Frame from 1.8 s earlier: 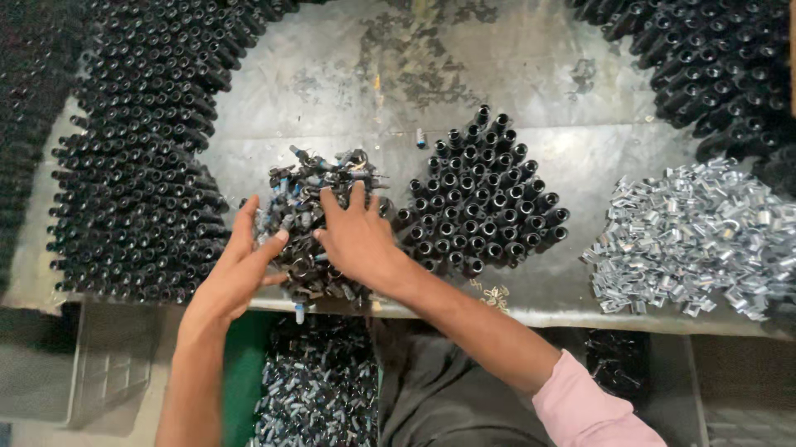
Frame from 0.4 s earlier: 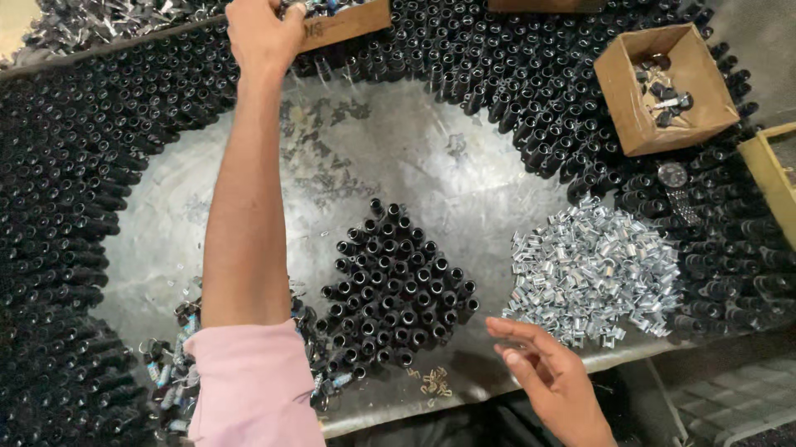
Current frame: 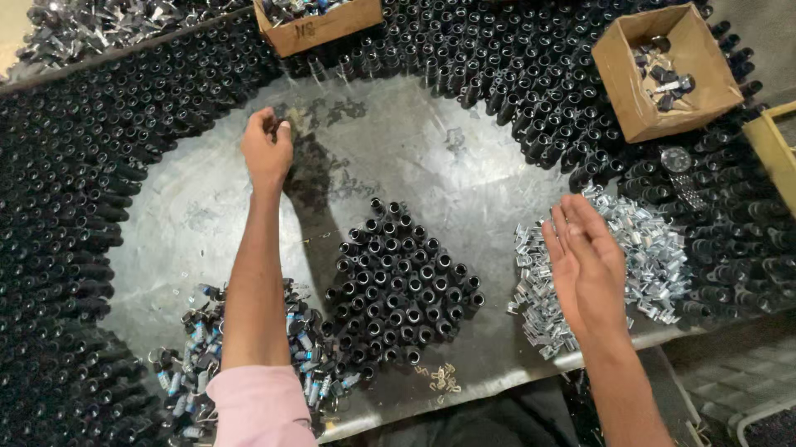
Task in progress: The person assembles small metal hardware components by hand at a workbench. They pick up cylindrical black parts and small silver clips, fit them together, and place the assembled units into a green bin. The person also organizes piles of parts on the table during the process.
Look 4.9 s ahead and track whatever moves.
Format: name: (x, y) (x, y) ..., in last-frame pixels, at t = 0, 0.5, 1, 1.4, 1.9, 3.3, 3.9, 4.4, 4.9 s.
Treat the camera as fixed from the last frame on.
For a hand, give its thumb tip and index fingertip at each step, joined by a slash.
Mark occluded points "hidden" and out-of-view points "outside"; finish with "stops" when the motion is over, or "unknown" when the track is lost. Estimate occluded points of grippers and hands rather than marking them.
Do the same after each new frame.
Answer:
bunch of black cylindrical housings: (510, 87) (510, 87) (510, 87) (510, 87) (511, 90) (482, 88) (444, 77) (405, 70) (396, 73)
left hand: (282, 123)/(268, 111) (280, 124)/(265, 110) (281, 122)/(267, 108) (279, 121)/(267, 107) (268, 121)/(257, 107) (260, 103)/(254, 85) (274, 75)/(267, 58) (299, 58)/(306, 45) (337, 45)/(348, 37)
right hand: (572, 230)/(574, 201) (551, 197)/(587, 177) (570, 178)/(611, 160) (571, 171)/(619, 156) (571, 162)/(607, 151) (568, 129)/(582, 124) (521, 89)/(534, 79) (485, 58)/(490, 48) (460, 45)/(455, 37)

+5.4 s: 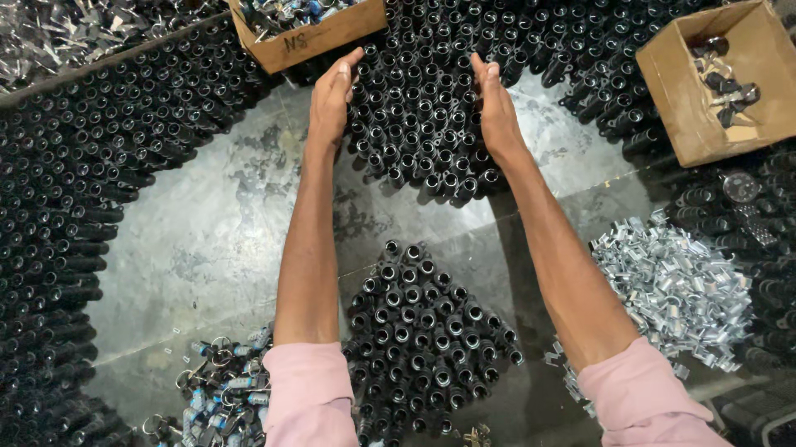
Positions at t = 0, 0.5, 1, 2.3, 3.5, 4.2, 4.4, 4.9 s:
bunch of black cylindrical housings: (418, 127) (423, 136) (418, 155) (416, 315) (416, 322) stops
left hand: (346, 63)/(361, 52) (361, 52)/(386, 46) (373, 70)/(400, 67) (368, 216)/(398, 207) (302, 289)/(321, 276) (414, 267)/(409, 262) (445, 248)/(435, 242) (441, 249)/(438, 248)
right hand: (495, 66)/(476, 54) (493, 48)/(459, 44) (460, 69)/(428, 69) (463, 222)/(418, 212) (449, 220)/(456, 212) (460, 214)/(459, 210) (468, 216)/(459, 211) (464, 229)/(461, 220)

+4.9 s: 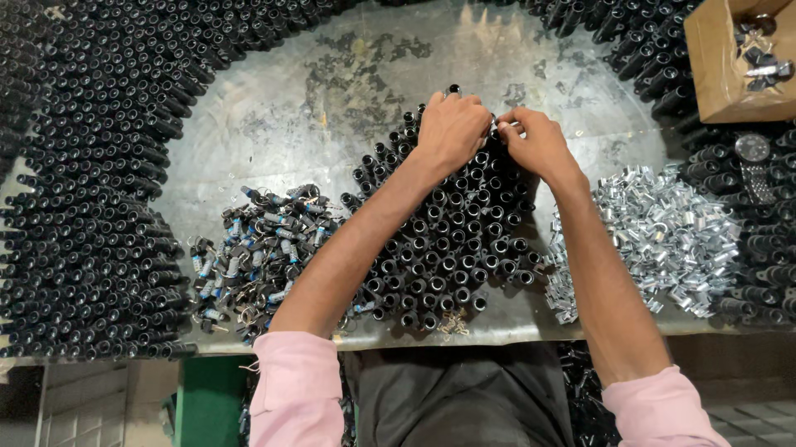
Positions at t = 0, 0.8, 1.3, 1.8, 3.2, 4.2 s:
grey and blue lock cylinder with keys: hidden hidden (248, 178) (421, 398) (474, 376) (464, 393)
black cylindrical housing: hidden hidden hidden hidden (400, 346) (453, 390)
left hand: (478, 133)/(475, 132) (299, 195)/(295, 187) (219, 155)/(238, 159) (410, 393)/(419, 383) (410, 360)/(398, 362) (443, 405)/(445, 370)
right hand: (503, 125)/(502, 121) (520, 124)/(510, 128) (462, 377)/(453, 358) (456, 387)/(453, 378) (469, 374)/(460, 370) (451, 404)/(459, 387)

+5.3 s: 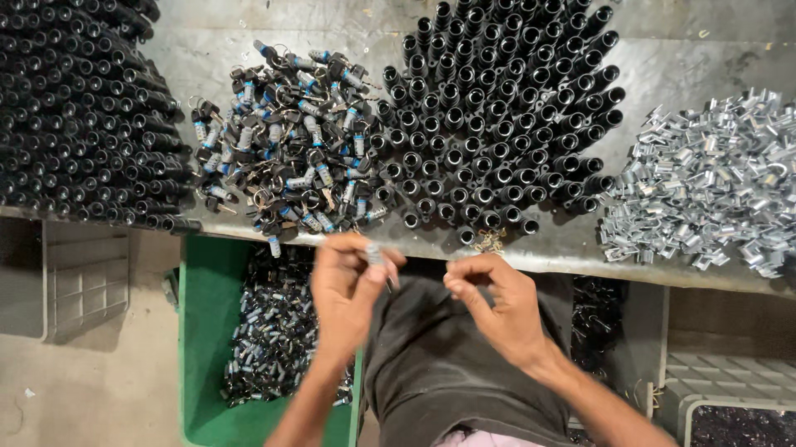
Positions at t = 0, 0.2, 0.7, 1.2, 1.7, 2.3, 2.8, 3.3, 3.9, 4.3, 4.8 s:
grey and blue lock cylinder with keys: (376, 258) (424, 282) (454, 295) (469, 280) (477, 293) (556, 332) hidden hidden hidden hidden hidden
black cylindrical housing: (410, 221) (410, 221) (410, 221) (417, 273) (446, 294) (542, 331) hidden hidden hidden hidden hidden
grey and blue lock cylinder with keys: hidden hidden hidden hidden hidden hidden (363, 248) (455, 281) (539, 283) (486, 287) (490, 302)
black cylindrical housing: (468, 236) (468, 236) (468, 236) (468, 236) (468, 236) (468, 236) (468, 236) (468, 236) (466, 237) (453, 292) (464, 301)
left hand: (383, 262)/(375, 248) (415, 290)/(422, 280) (445, 304)/(444, 296) (437, 260)/(416, 251) (443, 285)/(458, 265) (486, 335)/(486, 292) (366, 249)/(368, 236) (442, 286)/(451, 280) (474, 253)/(464, 242) (472, 293)/(459, 275) (458, 292)/(475, 270)
right hand: (456, 285)/(456, 272) (442, 287)/(451, 279) (458, 303)/(452, 274) (487, 286)/(455, 277) (460, 300)/(462, 283) (556, 306)/(549, 306) (474, 278)/(480, 252) (473, 289)/(478, 282) (539, 287)/(523, 279) (500, 296)/(493, 282) (474, 304)/(488, 291)

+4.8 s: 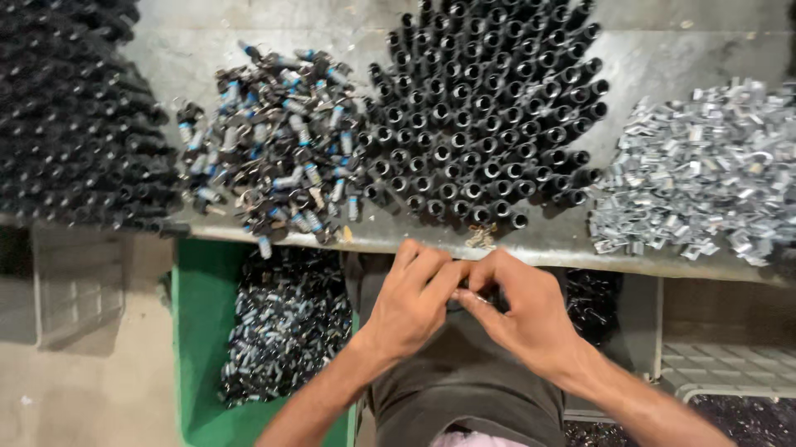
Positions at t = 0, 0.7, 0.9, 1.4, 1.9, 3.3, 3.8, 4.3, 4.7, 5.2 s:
grey and blue lock cylinder with keys: (352, 207) (351, 213) (341, 211) (410, 278) (416, 272) (432, 279) (512, 303) hidden hidden hidden
black cylindrical housing: hidden hidden (376, 196) (376, 196) (376, 196) (423, 277) (501, 299) hidden hidden hidden
grey and blue lock cylinder with keys: hidden hidden hidden hidden hidden hidden hidden (341, 194) (317, 219) (440, 263)
left hand: (447, 286)/(463, 264) (366, 220)/(341, 215) (343, 211)/(329, 209) (410, 282)/(424, 266) (419, 284)/(424, 272) (415, 277)/(432, 257) (478, 324)/(486, 286) (345, 199)/(330, 201) (317, 216)/(315, 188) (429, 274)/(433, 259)
right hand: (463, 297)/(477, 285) (480, 289)/(481, 264) (466, 264)/(465, 242) (457, 279)/(450, 269) (439, 285)/(443, 273) (441, 292)/(433, 269) (491, 306)/(494, 284) (474, 269)/(474, 244) (476, 268)/(479, 260) (450, 267)/(462, 261)

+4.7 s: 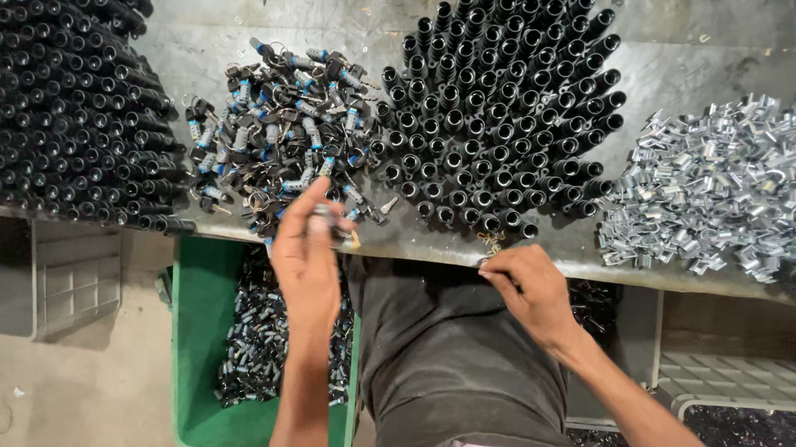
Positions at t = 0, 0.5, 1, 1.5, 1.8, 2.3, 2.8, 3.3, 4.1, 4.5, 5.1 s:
grey and blue lock cylinder with keys: (328, 221) (452, 270) (496, 297) (487, 271) (472, 296) (533, 319) hidden hidden hidden hidden hidden
black cylindrical housing: (425, 210) (425, 210) (441, 296) (454, 280) (448, 290) hidden hidden hidden hidden hidden hidden
grey and blue lock cylinder with keys: hidden hidden hidden hidden hidden hidden (329, 204) (392, 244) (451, 263) (453, 263) (456, 258)
left hand: (329, 218)/(328, 190) (440, 280)/(444, 265) (474, 282)/(457, 261) (462, 294)/(456, 270) (448, 285)/(465, 272) (495, 331)/(511, 287) (350, 218)/(340, 210) (381, 247)/(396, 234) (442, 268)/(451, 256) (444, 270)/(449, 255) (446, 262)/(452, 249)
right hand: (485, 275)/(489, 267) (463, 274)/(475, 268) (503, 289)/(484, 281) (499, 286)/(476, 258) (472, 303)/(467, 284) (508, 320)/(512, 302) (493, 274)/(484, 256) (477, 273)/(475, 252) (467, 266)/(477, 257) (469, 268)/(478, 259) (474, 261)/(477, 257)

